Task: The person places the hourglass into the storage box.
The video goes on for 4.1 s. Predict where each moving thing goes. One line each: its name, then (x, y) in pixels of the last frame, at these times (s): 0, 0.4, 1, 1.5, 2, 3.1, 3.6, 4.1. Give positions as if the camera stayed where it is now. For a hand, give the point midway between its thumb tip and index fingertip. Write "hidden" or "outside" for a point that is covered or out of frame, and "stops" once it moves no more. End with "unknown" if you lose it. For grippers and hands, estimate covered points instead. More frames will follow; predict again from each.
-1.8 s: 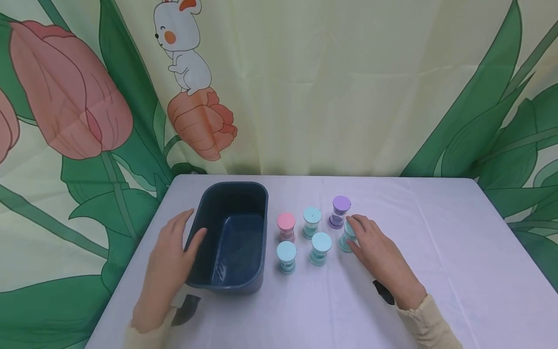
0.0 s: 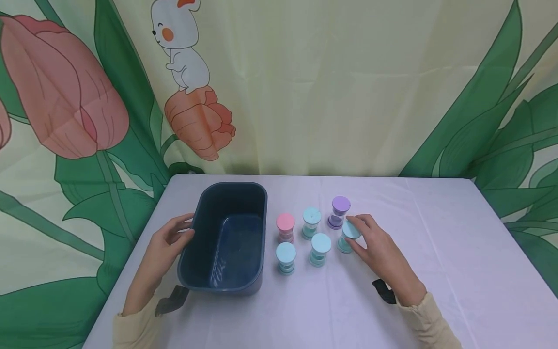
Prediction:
light teal hourglass: (348, 238) (347, 232) (347, 224) (342, 213) (321, 204) (287, 190) (271, 188) (256, 190)
right hand: (351, 231) (351, 228) (354, 220) (349, 210) (328, 198) (288, 186) (271, 183) (253, 184)

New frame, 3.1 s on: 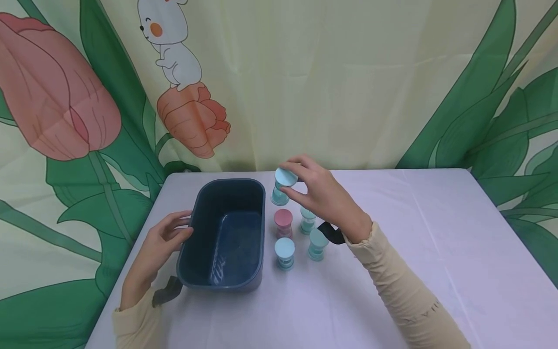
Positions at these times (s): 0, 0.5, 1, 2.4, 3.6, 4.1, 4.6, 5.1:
light teal hourglass: (283, 186) (267, 185) (252, 187) (231, 193) (227, 207) (227, 213) stops
right hand: (283, 182) (266, 179) (249, 181) (222, 185) (221, 201) (221, 208) (219, 207) (218, 203)

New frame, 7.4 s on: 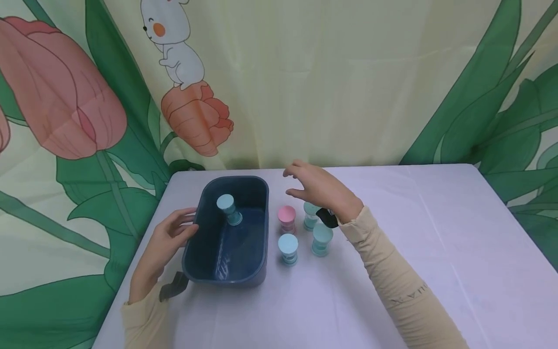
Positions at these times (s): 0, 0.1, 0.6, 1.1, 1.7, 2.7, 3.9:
purple hourglass: (339, 203) (339, 203) (339, 203) (339, 203) (339, 203) (339, 202) (329, 189)
right hand: (289, 187) (293, 187) (312, 188) (327, 188) (334, 192) (338, 197) (328, 184)

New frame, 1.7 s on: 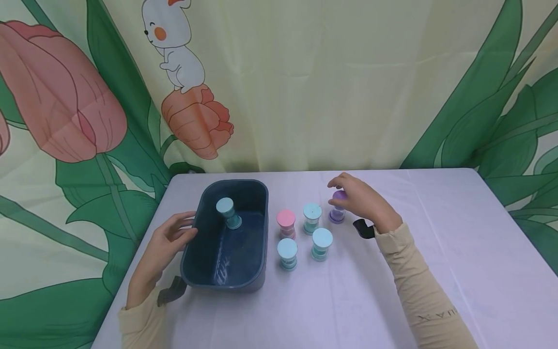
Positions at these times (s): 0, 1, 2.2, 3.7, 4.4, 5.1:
purple hourglass: (338, 207) (339, 206) (328, 193) (309, 183) (296, 180) (282, 177)
right hand: (334, 196) (338, 201) (328, 188) (307, 177) (293, 174) (280, 171)

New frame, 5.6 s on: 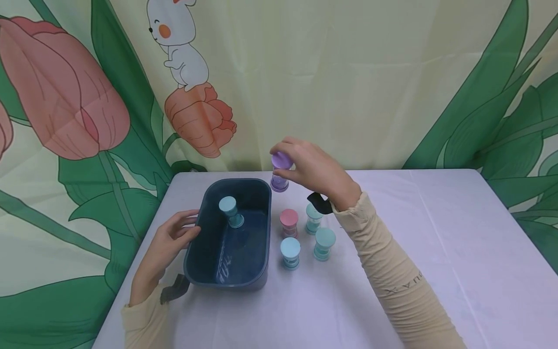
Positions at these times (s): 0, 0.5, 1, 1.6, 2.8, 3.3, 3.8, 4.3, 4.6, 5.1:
purple hourglass: (280, 172) (274, 173) (266, 177) (259, 184) (255, 200) (253, 204) (253, 208) stops
right hand: (277, 167) (269, 167) (261, 171) (253, 179) (246, 195) (245, 201) (246, 204) stops

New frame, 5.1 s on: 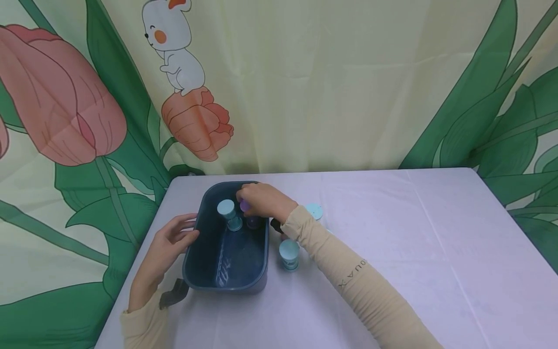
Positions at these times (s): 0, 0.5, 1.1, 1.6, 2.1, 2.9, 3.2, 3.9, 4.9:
light teal hourglass: (314, 219) (314, 219) (314, 219) (314, 219) (314, 219) (314, 219) (314, 219) (314, 219) (312, 206)
right hand: (243, 210) (247, 206) (260, 199) (276, 197) (290, 200) (306, 210) (310, 214) (311, 218) (309, 203)

